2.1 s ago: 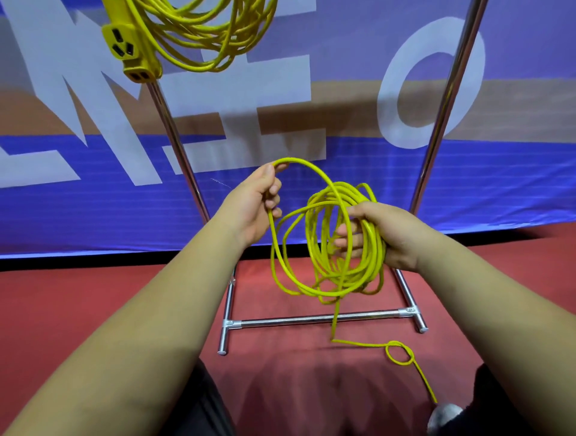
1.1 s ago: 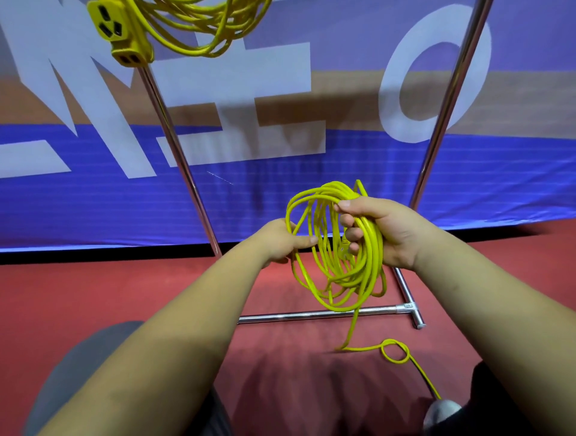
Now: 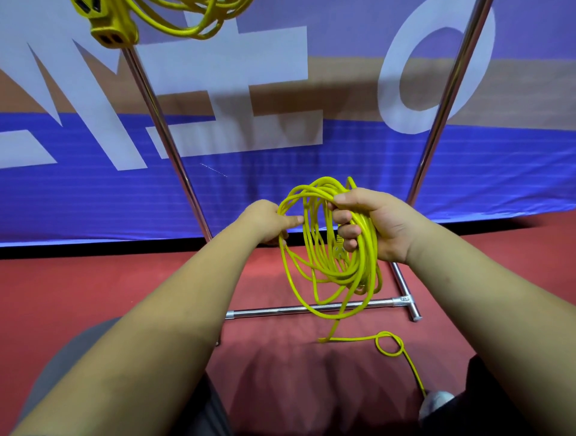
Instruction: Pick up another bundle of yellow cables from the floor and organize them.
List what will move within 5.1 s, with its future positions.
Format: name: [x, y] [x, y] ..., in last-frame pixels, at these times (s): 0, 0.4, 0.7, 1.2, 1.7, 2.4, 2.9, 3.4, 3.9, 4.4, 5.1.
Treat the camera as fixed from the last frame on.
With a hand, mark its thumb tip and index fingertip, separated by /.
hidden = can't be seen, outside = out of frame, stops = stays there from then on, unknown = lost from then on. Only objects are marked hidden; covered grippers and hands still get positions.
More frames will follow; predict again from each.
coiled yellow cable: [335, 243] [334, 243] [334, 241] [335, 241] [338, 233] [339, 232] [334, 231] [332, 233] [343, 232] [365, 223] [394, 220]
left hand: [303, 217]/[286, 230] [302, 223]/[284, 219] [298, 228]/[288, 229] [304, 217]/[285, 220] [302, 242]/[290, 257] [269, 176]/[278, 178] [297, 178]/[305, 168] [295, 179]/[310, 165] [262, 207]/[263, 199] [319, 280]/[319, 284] [259, 190]/[268, 196]
right hand: [331, 199]/[332, 207] [334, 212]/[327, 210] [326, 207]/[329, 208] [337, 201]/[337, 201] [348, 193]/[353, 191] [329, 194]/[334, 202] [336, 184]/[326, 198] [330, 192]/[329, 202] [348, 191]/[346, 193] [382, 181]/[370, 185] [405, 168]/[411, 178]

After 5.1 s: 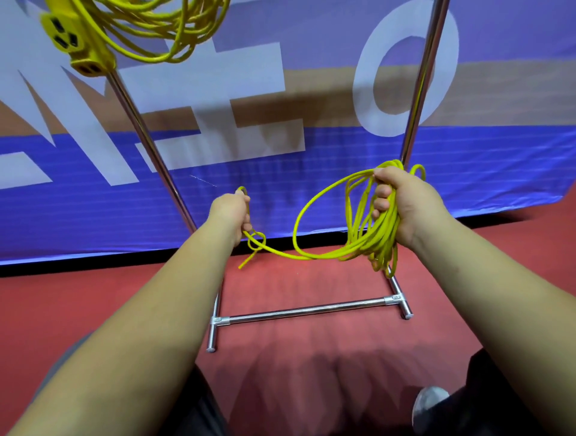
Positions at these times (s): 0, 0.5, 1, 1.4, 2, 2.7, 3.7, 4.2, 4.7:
coiled yellow cable: [369, 220] [378, 223] [347, 227] [305, 234] [329, 239] [342, 238] [350, 240] [350, 242] [345, 238]
left hand: [243, 198]/[251, 203] [252, 161]/[251, 189] [285, 177]/[276, 202] [255, 155]/[270, 179] [298, 253]/[303, 248] [290, 284]/[285, 278] [280, 259]/[280, 257] [281, 245]/[282, 254] [235, 253]/[243, 250]
right hand: [374, 171]/[379, 180] [371, 172]/[374, 185] [338, 192]/[338, 195] [308, 198]/[303, 203] [329, 185]/[319, 195] [348, 180]/[345, 188] [346, 180]/[349, 189] [351, 189]/[355, 196] [356, 186]/[362, 193]

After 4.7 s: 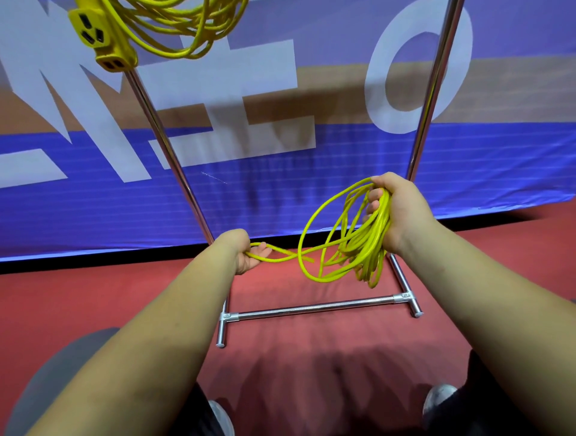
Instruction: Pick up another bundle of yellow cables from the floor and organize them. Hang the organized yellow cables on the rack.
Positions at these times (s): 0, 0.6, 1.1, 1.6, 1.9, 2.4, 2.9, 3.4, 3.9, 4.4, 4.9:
coiled yellow cable: [358, 234] [349, 238] [362, 248] [336, 274] [330, 281] [320, 249] [321, 229] [355, 96] outside outside outside
left hand: [247, 248]/[255, 246] [247, 216]/[254, 220] [281, 209]/[283, 222] [316, 256]/[314, 208] [307, 257]/[328, 211] [298, 219]/[292, 214] [293, 187]/[286, 183] [317, 41]/[298, 27] outside outside outside
right hand: [370, 181]/[376, 188] [348, 192]/[347, 194] [349, 206]/[349, 211] [305, 237]/[308, 245] [318, 256]/[320, 251] [323, 229]/[336, 211] [347, 201]/[345, 184] [388, 37]/[399, 32] outside outside outside

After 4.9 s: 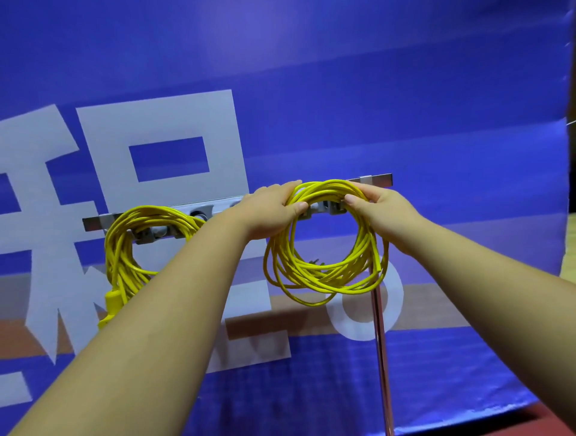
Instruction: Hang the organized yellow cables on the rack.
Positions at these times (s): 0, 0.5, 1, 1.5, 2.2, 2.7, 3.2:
left hand: [307, 201]/[303, 184] [303, 191]/[297, 197] [292, 196]/[287, 177] [295, 201]/[283, 183] [292, 183]/[294, 176] [283, 201]/[281, 201] [292, 209]/[281, 194]
right hand: [348, 194]/[341, 183] [355, 184]/[345, 183] [350, 186]/[338, 195] [344, 178]/[334, 189] [340, 170]/[337, 175] [336, 178]/[323, 174] [343, 187]/[335, 167]

